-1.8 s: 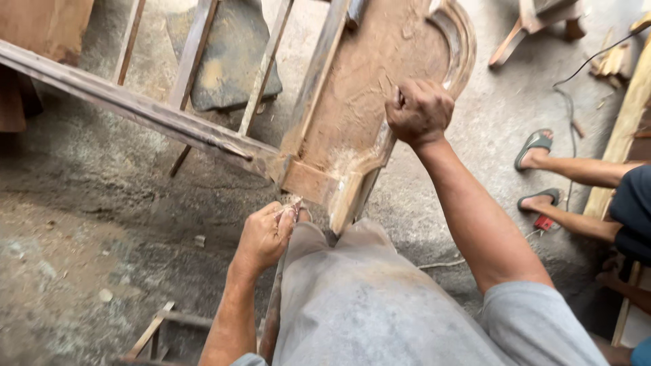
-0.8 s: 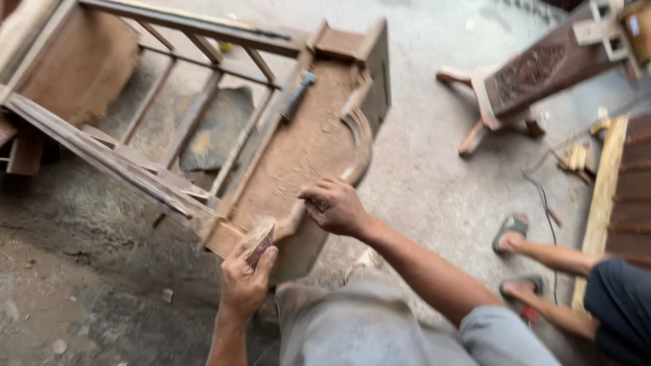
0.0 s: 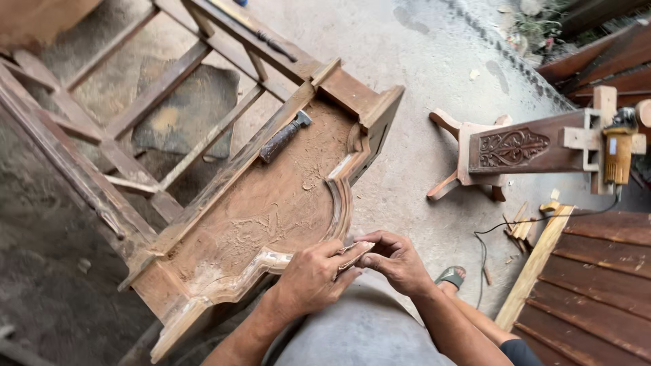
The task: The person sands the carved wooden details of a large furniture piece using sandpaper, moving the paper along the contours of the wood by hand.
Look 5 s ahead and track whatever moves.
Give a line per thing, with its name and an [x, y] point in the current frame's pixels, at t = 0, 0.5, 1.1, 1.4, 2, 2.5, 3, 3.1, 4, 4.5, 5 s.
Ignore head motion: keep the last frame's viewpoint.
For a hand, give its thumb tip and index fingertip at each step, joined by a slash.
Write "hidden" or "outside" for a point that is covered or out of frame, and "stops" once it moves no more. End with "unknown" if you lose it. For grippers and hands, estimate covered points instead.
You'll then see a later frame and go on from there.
folded piece of sandpaper: [352, 255] [352, 117] [374, 99] [389, 91] [303, 247] [339, 200] [415, 75] [419, 68] [308, 105] [304, 135] [294, 144]
dark-handled metal scraper: [284, 137] [284, 137] [284, 137] [284, 137] [284, 137] [284, 137] [284, 137] [284, 137] [266, 170] [262, 118] [156, 199]
left hand: [355, 269]/[364, 243] [359, 106]/[358, 97] [383, 84]/[382, 75] [393, 80]/[392, 83] [307, 244]/[303, 246] [335, 225]/[328, 222] [421, 79]/[412, 82] [424, 63]/[416, 68] [278, 160]/[269, 174] [274, 133]/[269, 155] [251, 247]/[240, 290]
right hand: [362, 257]/[354, 239] [393, 77]/[380, 83] [388, 78]/[368, 89] [384, 81]/[366, 93] [340, 74]/[330, 68] [341, 209]/[338, 203] [431, 62]/[411, 79] [439, 41]/[417, 63] [308, 82]/[309, 90] [245, 125]/[257, 137] [169, 195]/[154, 214]

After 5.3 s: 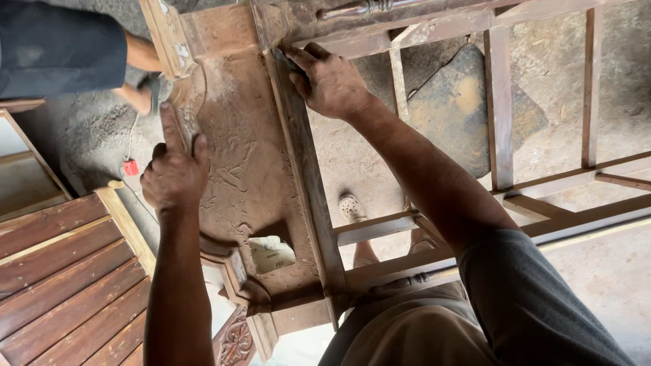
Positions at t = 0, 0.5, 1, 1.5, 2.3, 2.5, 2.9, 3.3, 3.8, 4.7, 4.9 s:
dark-handled metal scraper: [295, 67] [322, 130] [318, 176] [292, 64] [292, 48] [294, 82] [331, 203] [296, 85] [301, 94] [291, 115] [287, 128]
left hand: [201, 138]/[155, 104] [200, 136]/[156, 103] [197, 139]/[150, 104] [201, 133]/[158, 105] [199, 124]/[153, 95] [199, 130]/[153, 102] [201, 138]/[154, 112] [200, 139]/[154, 111] [201, 138]/[152, 109] [203, 133]/[161, 109] [204, 137]/[160, 118]
right hand: [290, 73]/[281, 42] [312, 131]/[301, 113] [317, 179]/[300, 158] [302, 80]/[286, 53] [306, 66]/[290, 44] [315, 95]/[292, 79] [334, 200]/[315, 185] [308, 97]/[288, 74] [312, 93]/[293, 93] [303, 116]/[285, 112] [302, 136]/[292, 127]

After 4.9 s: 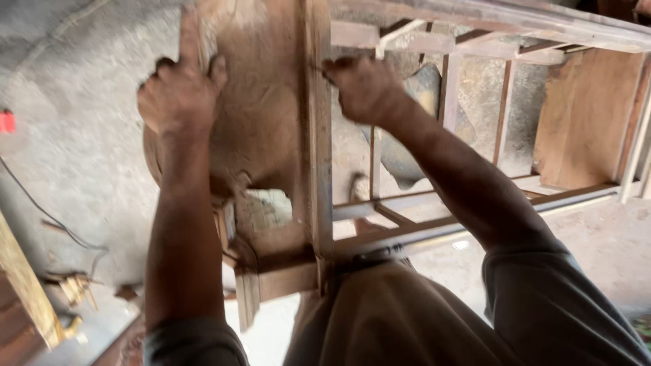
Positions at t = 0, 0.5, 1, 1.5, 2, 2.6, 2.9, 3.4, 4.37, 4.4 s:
dark-handled metal scraper: [332, 73] [381, 184] [294, 271] [324, 256] [375, 253] [350, 286] [354, 289] [357, 299] [363, 58] [361, 70]
left hand: [225, 63]/[184, 21] [278, 119]/[262, 96] [315, 248]/[320, 237] [331, 259]/[327, 247] [336, 237]/[336, 225] [340, 287]/[346, 269] [350, 286]/[353, 279] [349, 248]/[349, 245] [242, 61]/[229, 7] [242, 60]/[229, 6]
right hand: [346, 84]/[331, 75] [378, 198]/[373, 176] [313, 249]/[290, 199] [333, 242]/[331, 166] [402, 283]/[400, 268] [325, 311]/[321, 320] [332, 309]/[331, 315] [350, 303]/[347, 299] [345, 62]/[350, 58] [345, 70]/[349, 67]

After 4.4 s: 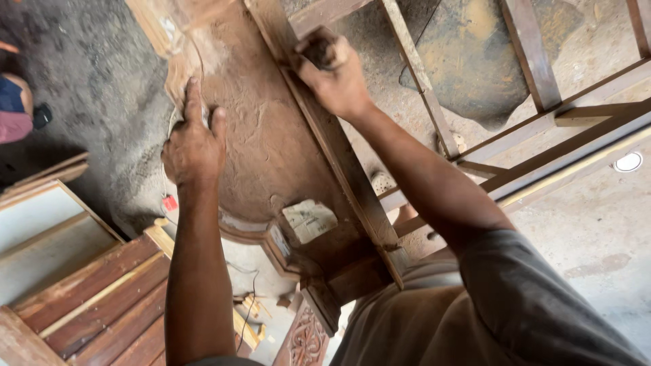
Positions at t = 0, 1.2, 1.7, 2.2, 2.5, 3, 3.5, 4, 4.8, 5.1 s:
dark-handled metal scraper: [317, 51] outside outside [339, 120] [372, 185] [401, 215] [419, 249] [420, 227] [417, 234] [420, 238]
left hand: [221, 109]/[185, 74] [219, 113]/[185, 80] [218, 113]/[183, 79] [216, 113]/[181, 78] [219, 113]/[187, 83] [215, 112]/[193, 108] [212, 125]/[184, 111] [213, 123]/[192, 110] [212, 119]/[189, 101] [209, 124]/[191, 109]
right hand: [301, 63]/[306, 56] [252, 12]/[249, 2] [256, 18]/[256, 9] [320, 131]/[320, 121] [353, 194]/[350, 183] [394, 233]/[386, 219] [402, 249]/[392, 236] [400, 243]/[394, 232] [400, 239]/[394, 230] [407, 243]/[400, 235]

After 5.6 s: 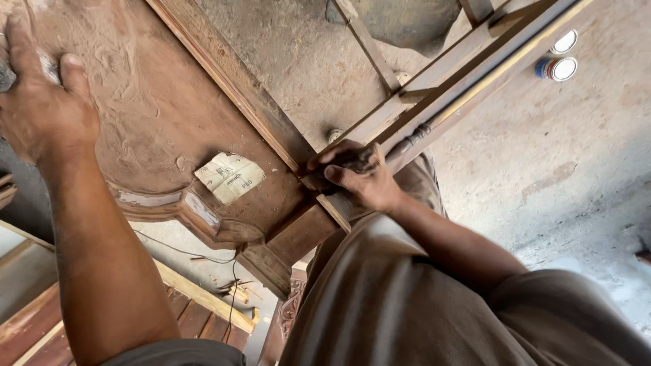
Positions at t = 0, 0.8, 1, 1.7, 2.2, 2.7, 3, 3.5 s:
dark-handled metal scraper: [346, 163] [361, 146] [364, 162] [397, 117] [413, 25] [312, 45] outside [198, 8]
left hand: [68, 64]/[12, 30] [64, 50]/[21, 49] [61, 61]/[16, 46] [112, 75]/[52, 34] [352, 133]/[309, 93] [252, 136]/[230, 131] [78, 158]/[51, 179] [79, 163]/[62, 183]
right hand: [331, 172]/[326, 163] [341, 155]/[335, 149] [345, 171]/[338, 163] [382, 144]/[382, 118] [403, 35]/[415, 12] [312, 58]/[272, 49] outside [223, 9]/outside

